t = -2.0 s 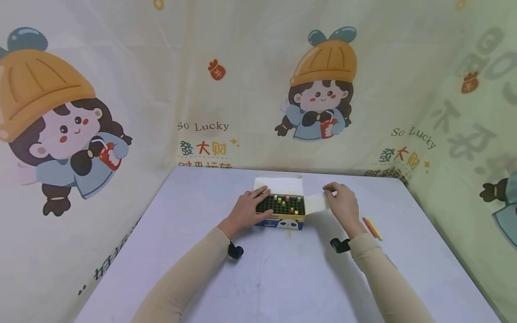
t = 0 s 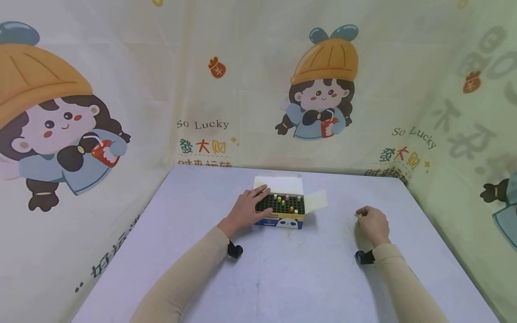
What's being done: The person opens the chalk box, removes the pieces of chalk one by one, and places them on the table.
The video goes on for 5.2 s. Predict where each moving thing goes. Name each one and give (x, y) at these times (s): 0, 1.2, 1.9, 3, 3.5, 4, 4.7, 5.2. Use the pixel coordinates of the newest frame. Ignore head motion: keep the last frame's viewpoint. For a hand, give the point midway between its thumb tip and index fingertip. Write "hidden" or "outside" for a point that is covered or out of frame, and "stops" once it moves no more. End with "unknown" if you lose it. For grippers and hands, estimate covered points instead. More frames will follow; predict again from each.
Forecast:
pale yellow chalk stick: (359, 215) hidden (367, 226) stops
right hand: (364, 218) (348, 194) (301, 198) (296, 217) (295, 215) (296, 212) (296, 206) (296, 201)

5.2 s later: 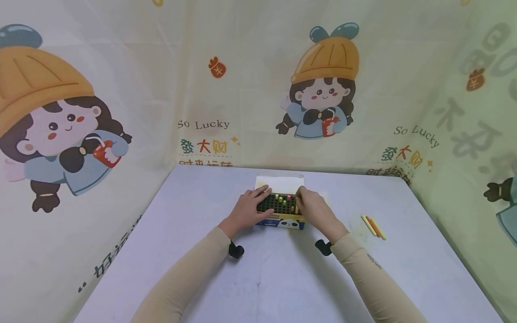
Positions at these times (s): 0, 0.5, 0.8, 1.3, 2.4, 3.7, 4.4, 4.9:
pale yellow chalk stick: (297, 207) (301, 202) (307, 196) (334, 188) hidden hidden hidden hidden
right hand: (297, 201) (300, 188) (310, 184) (333, 180) (349, 213) (366, 221) (357, 208) (335, 183)

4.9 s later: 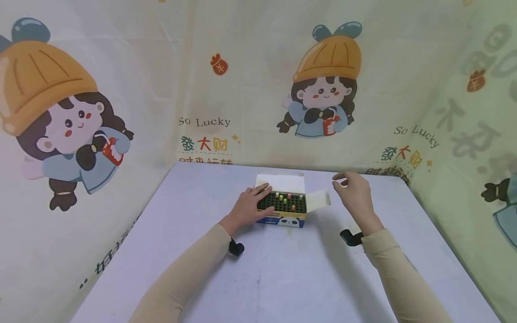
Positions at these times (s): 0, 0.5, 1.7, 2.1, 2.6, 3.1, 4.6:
light green chalk stick: (284, 201) (284, 201) (285, 201) (284, 201) (285, 199) (286, 198) (299, 185)
right hand: (336, 181) (296, 190) (284, 203) (284, 202) (284, 201) (285, 198) (294, 180)

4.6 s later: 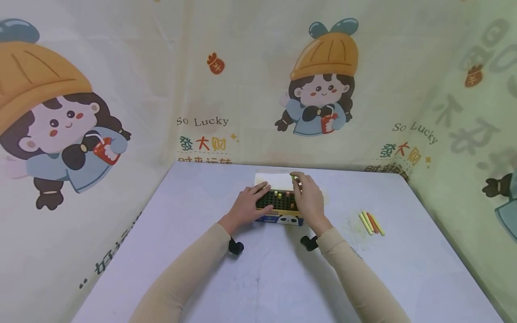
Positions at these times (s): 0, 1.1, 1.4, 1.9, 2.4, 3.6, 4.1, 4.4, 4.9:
light green chalk stick: (298, 183) (339, 203) (345, 211) (355, 213) (361, 213) hidden (367, 223) stops
right hand: (292, 178) (340, 205) (347, 214) (358, 216) (364, 217) (365, 212) (356, 189) (342, 176) (316, 172)

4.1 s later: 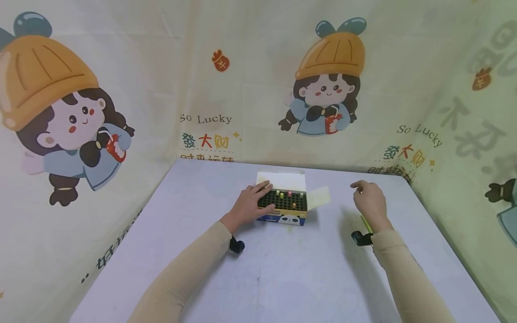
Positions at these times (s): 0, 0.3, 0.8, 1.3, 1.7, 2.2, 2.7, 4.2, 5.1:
pink chalk stick: (290, 194) (290, 194) (290, 194) (290, 194) (290, 194) (290, 193) (289, 193) (290, 190) (294, 181)
right hand: (359, 191) (345, 177) (319, 172) (298, 183) (293, 191) (288, 195) (289, 195) (288, 189) (291, 177)

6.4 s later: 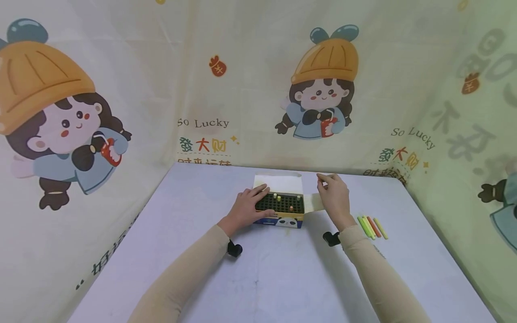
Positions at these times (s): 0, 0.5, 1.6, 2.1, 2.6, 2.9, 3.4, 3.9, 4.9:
pink chalk stick: (324, 184) (339, 192) hidden hidden hidden hidden hidden (370, 226) (370, 226)
right hand: (320, 178) (337, 188) (364, 214) (365, 216) (362, 218) (363, 217) (346, 191) (319, 185) (291, 210)

